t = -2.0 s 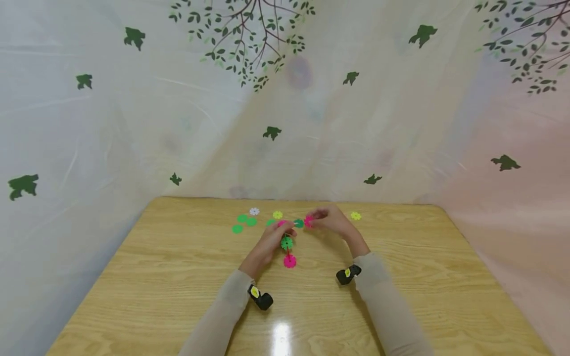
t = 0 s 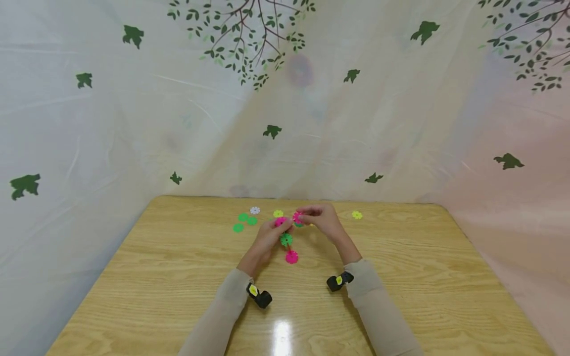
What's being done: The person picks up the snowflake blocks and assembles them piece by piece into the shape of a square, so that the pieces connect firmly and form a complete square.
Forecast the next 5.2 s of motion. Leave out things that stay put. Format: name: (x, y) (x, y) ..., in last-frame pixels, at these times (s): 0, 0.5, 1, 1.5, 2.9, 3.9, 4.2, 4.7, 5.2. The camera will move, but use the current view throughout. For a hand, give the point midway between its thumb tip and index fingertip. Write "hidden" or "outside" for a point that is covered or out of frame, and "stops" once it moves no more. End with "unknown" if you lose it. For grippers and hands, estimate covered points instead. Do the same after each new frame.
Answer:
pink snowflake block: (297, 217) (297, 220) (296, 222) (290, 223) stops
yellow snowflake block: hidden hidden hidden hidden (311, 222) (301, 219) (298, 220) stops
right hand: (299, 214) (298, 215) (297, 218) (302, 215) (311, 222) (303, 217) stops

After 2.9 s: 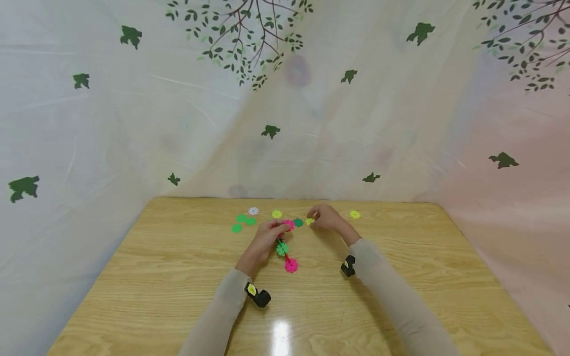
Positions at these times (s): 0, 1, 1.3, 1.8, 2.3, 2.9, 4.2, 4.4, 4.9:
yellow snowflake block: (309, 222) (300, 218) (296, 220) (295, 220) (295, 219) (295, 221) (291, 222) stops
right hand: (310, 222) (301, 217) (298, 218) (298, 219) (297, 218) (298, 220) (302, 218) (299, 220) (300, 224)

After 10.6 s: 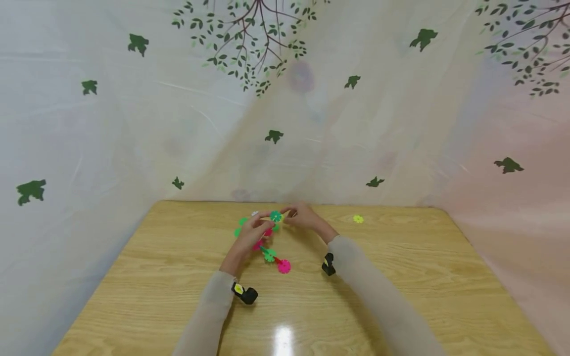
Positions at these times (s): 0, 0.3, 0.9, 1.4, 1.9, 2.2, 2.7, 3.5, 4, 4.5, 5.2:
multicolored snowflake block assembly: (269, 256) (270, 257) (280, 255) (287, 256) (299, 257) (301, 260) stops
pink snowflake block: (268, 233) (268, 234) (271, 233) (273, 236) (280, 242) (282, 243) stops
yellow snowflake block: hidden hidden hidden (273, 228) (280, 232) (281, 233) stops
teal snowflake block: (276, 217) (275, 217) (271, 215) (273, 220) (278, 224) (280, 225) stops
left hand: (274, 218) (273, 219) (273, 219) (275, 221) (280, 226) (282, 226) stops
right hand: (283, 217) (279, 219) (291, 228) (299, 230) (296, 225) (294, 226) (292, 226) (292, 226) (291, 227) (291, 226) (349, 213)

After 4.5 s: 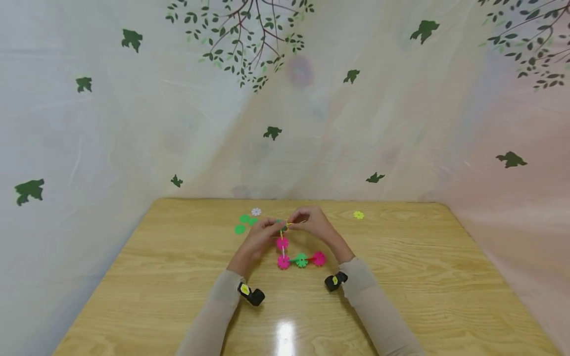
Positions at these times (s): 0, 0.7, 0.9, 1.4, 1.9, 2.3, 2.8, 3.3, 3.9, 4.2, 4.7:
multicolored snowflake block assembly: (301, 261) (301, 261) (300, 261) (300, 261) (300, 261) (298, 259) (297, 260) (298, 261) (302, 260) (297, 259) (282, 265)
pink snowflake block: (282, 243) (281, 244) (281, 244) (282, 245) (280, 244) (279, 243) (279, 242) (280, 243) (282, 243) (277, 244) (265, 246)
yellow snowflake block: (281, 234) (281, 235) (281, 235) (281, 236) (279, 235) (278, 234) (278, 235) (279, 235) (281, 236) (276, 235) (264, 238)
teal snowflake block: (281, 225) (280, 226) (280, 226) (280, 227) (277, 225) (276, 224) (276, 224) (277, 223) (278, 224) (274, 224) (266, 232)
yellow snowflake block: (289, 224) (289, 225) (289, 226) (289, 226) (288, 225) (286, 224) (286, 224) (286, 224) (287, 225) (283, 224) (273, 230)
yellow snowflake block: (359, 215) (358, 214) (358, 214) (352, 218) (312, 218) (296, 220) (294, 222) (293, 223) (293, 223) (289, 223) (280, 229)
right hand: (291, 224) (349, 209) (356, 213) (351, 220) (313, 216) (297, 216) (296, 219) (295, 219) (295, 219) (291, 219) (289, 214)

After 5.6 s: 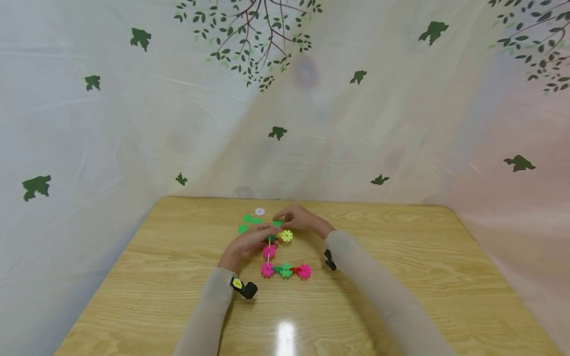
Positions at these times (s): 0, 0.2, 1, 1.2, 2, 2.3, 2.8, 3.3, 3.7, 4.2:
green snowflake block: (277, 223) (280, 224) (298, 225) (300, 226) (298, 226) (298, 227) (297, 230) (297, 233) (296, 234) (289, 236)
right hand: (278, 224) (279, 225) (301, 224) (302, 224) (300, 226) (300, 228) (301, 231) (299, 234) (299, 235) (292, 237)

